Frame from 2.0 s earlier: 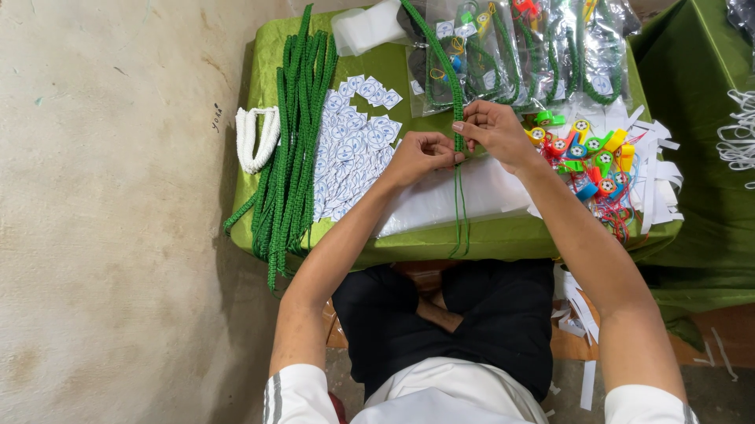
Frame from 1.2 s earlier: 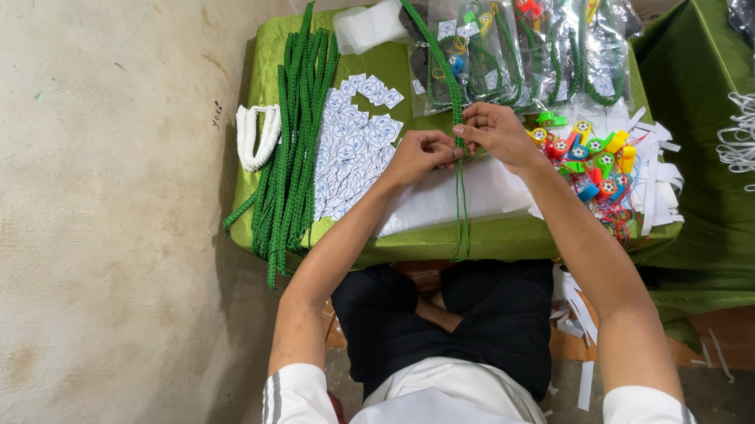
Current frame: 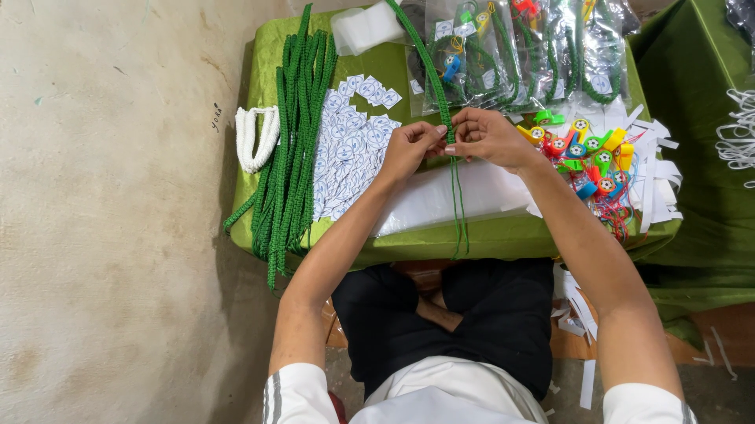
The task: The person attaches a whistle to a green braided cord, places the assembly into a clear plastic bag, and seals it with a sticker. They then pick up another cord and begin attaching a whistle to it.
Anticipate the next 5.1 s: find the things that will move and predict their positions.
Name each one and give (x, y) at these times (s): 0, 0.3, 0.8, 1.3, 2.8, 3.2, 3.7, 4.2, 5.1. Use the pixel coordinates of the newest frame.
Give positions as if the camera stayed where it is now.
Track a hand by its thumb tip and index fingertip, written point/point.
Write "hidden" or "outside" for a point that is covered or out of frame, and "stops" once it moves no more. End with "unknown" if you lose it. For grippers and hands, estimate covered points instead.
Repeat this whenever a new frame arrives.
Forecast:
green braided cord: (429, 64) (427, 62) (421, 64) (389, 67) (398, 67) (398, 66) (395, 63) stops
left hand: (444, 129)/(445, 137) (448, 129)/(443, 134) (448, 134)/(441, 134) (439, 137)/(443, 130) (448, 138)/(442, 116) stops
right hand: (449, 152)/(448, 131) (448, 158)/(447, 129) (453, 152)/(449, 132) (449, 146)/(449, 144) (445, 161)/(447, 162) (447, 159)/(448, 161) (472, 211)/(461, 220) (458, 188)/(462, 207) (452, 143)/(451, 148)

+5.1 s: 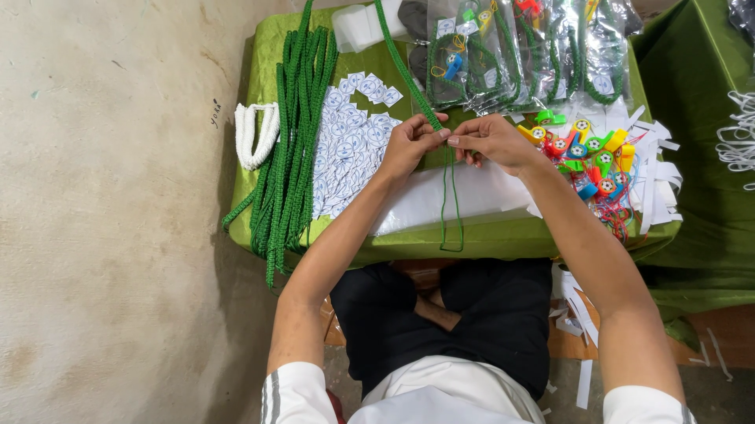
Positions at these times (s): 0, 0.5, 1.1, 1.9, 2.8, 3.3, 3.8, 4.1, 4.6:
green braided cord: (395, 57) (404, 64) (403, 62) (409, 79) stops
left hand: (448, 134)/(444, 119) (442, 121)/(443, 124) (450, 137)/(445, 120) (437, 120)/(439, 124) (453, 137)/(448, 130) (448, 135)/(443, 119) (456, 150)/(449, 121) (455, 141)/(450, 124) (444, 131)/(442, 122)
right hand: (451, 142)/(450, 147) (450, 159)/(455, 161) (448, 149)/(452, 152) (450, 180)/(456, 182) (451, 149)/(453, 155) (450, 166)/(450, 163) (455, 163)/(455, 161) (455, 167)/(457, 167) (453, 165)/(455, 169)

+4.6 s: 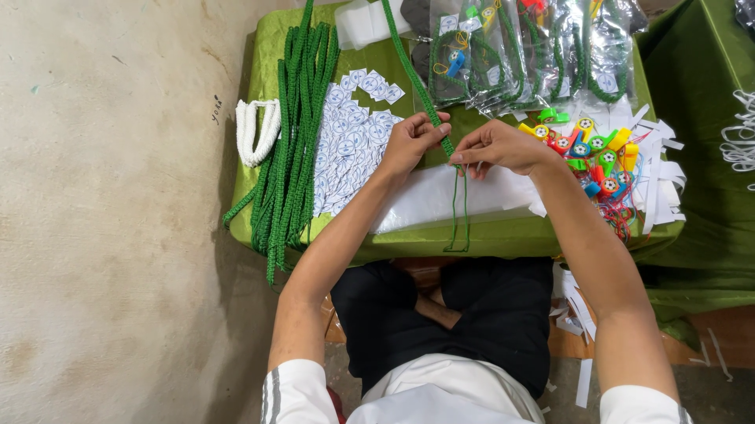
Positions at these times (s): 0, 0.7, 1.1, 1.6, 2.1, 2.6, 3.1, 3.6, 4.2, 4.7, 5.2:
green braided cord: (409, 69) (410, 72) (412, 80) (417, 86) (423, 92) (426, 103) (432, 109) (433, 117) (434, 139) (442, 144) (443, 150)
left hand: (447, 127)/(444, 119) (449, 123)/(445, 126) (444, 117)/(438, 128) (444, 116)/(439, 126) (451, 123)/(439, 135) (445, 114)/(435, 131) (453, 123)/(443, 134) (445, 116)/(442, 127) (435, 110)/(434, 120) (448, 118)/(445, 124) (444, 117)/(442, 124)
right hand: (456, 162)/(458, 166) (454, 160)/(455, 163) (454, 170)/(456, 172) (451, 167)/(451, 171) (451, 158)/(454, 163) (453, 170)/(455, 174) (451, 160)/(451, 165) (453, 169)/(454, 174) (455, 189)/(457, 192) (450, 165)/(450, 169) (451, 169)/(453, 173)

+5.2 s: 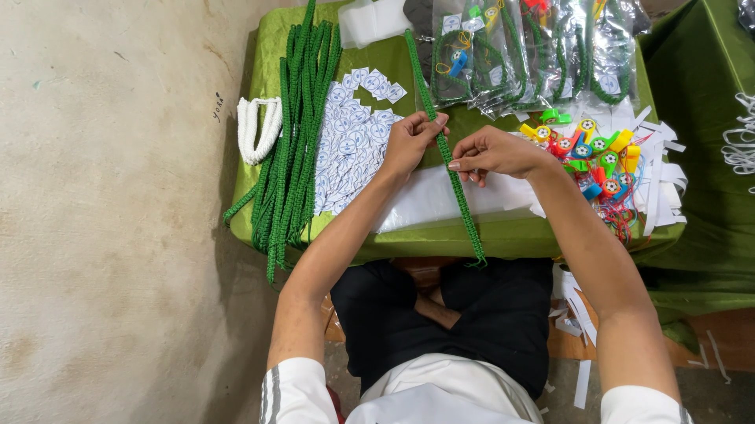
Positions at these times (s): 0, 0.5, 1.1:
green braided cord: (445, 150) (446, 162) (450, 166)

